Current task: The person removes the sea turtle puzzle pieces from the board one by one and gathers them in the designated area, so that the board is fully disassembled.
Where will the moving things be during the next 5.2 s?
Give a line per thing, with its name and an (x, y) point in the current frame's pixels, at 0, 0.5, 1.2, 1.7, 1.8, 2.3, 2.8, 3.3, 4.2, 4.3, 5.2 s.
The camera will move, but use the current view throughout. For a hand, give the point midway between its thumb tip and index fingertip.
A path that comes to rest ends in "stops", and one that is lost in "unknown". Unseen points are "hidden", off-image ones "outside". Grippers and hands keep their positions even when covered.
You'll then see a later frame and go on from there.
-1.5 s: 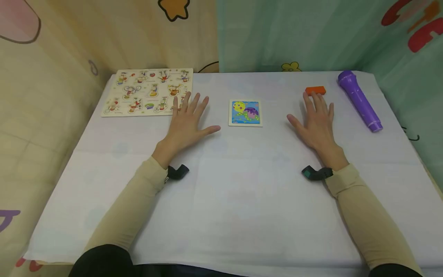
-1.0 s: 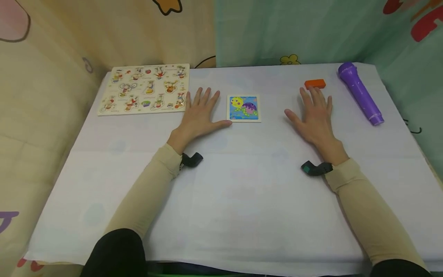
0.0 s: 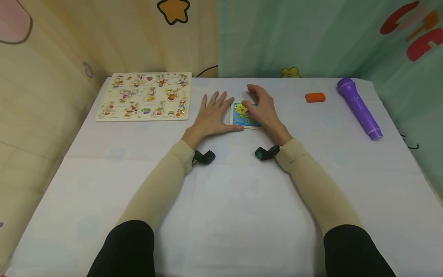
blue and yellow turtle head corner puzzle piece: (238, 108) (237, 106) (237, 106) (236, 104) (236, 104) (237, 104) (237, 102) (266, 102) (273, 106) (272, 106) hidden
right hand: (245, 93) (235, 99) (234, 101) (233, 102) (234, 102) (234, 102) (234, 96) (264, 96) (271, 102) (270, 102) (262, 98)

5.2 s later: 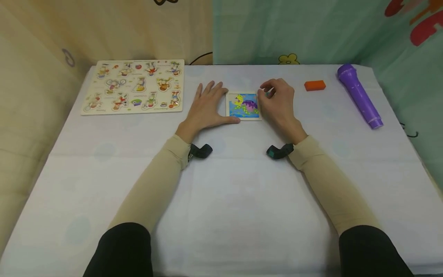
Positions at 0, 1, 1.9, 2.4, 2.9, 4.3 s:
blue and yellow edge puzzle piece: (243, 99) (243, 97) (240, 98) (242, 97) (243, 103) (283, 97)
right hand: (260, 88) (238, 93) (238, 94) (237, 94) (240, 101) (286, 91)

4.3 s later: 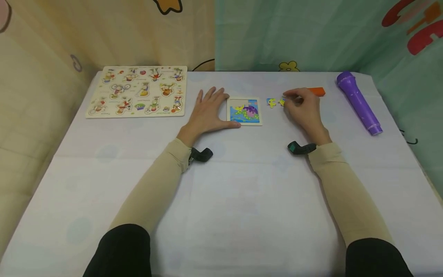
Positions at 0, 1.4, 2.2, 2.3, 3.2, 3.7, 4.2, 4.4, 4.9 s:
blue corner puzzle piece with purple tip: (253, 103) (253, 103) (253, 102) (252, 102) (251, 108) (251, 109) (252, 109) (252, 109) (268, 104)
right hand: (286, 96) (260, 95) (250, 97) (250, 97) (248, 109) (248, 109) (249, 110) (249, 110) (269, 97)

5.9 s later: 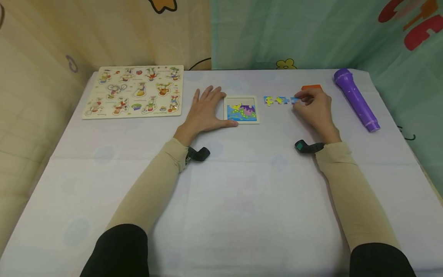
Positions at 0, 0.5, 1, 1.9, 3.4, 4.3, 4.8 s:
blue puzzle piece with yellow flipper: (233, 109) (233, 109) (233, 109) (232, 108) (271, 110) stops
right hand: (297, 98) (300, 94) (251, 100) (233, 101) (272, 108) (272, 109) (267, 108)

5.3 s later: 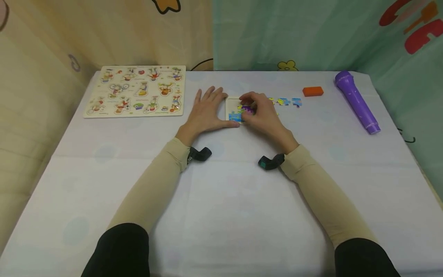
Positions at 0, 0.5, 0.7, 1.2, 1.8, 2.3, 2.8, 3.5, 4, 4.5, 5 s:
yellow, green and purple puzzle piece: (244, 109) (243, 108) (243, 107) (266, 108) (285, 112) stops
right hand: (241, 106) (237, 105) (239, 103) (266, 96) (289, 108) (284, 109) (276, 110) (300, 100) (298, 101) (298, 100) (253, 108)

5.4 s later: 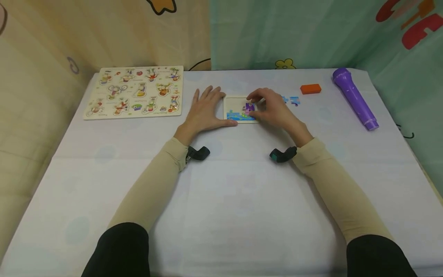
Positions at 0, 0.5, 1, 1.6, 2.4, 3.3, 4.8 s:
purple turtle shell puzzle piece: (250, 108) (285, 104) (299, 111) stops
right hand: (249, 106) (287, 96) (304, 107) (301, 108) (303, 106) (235, 107) (231, 105)

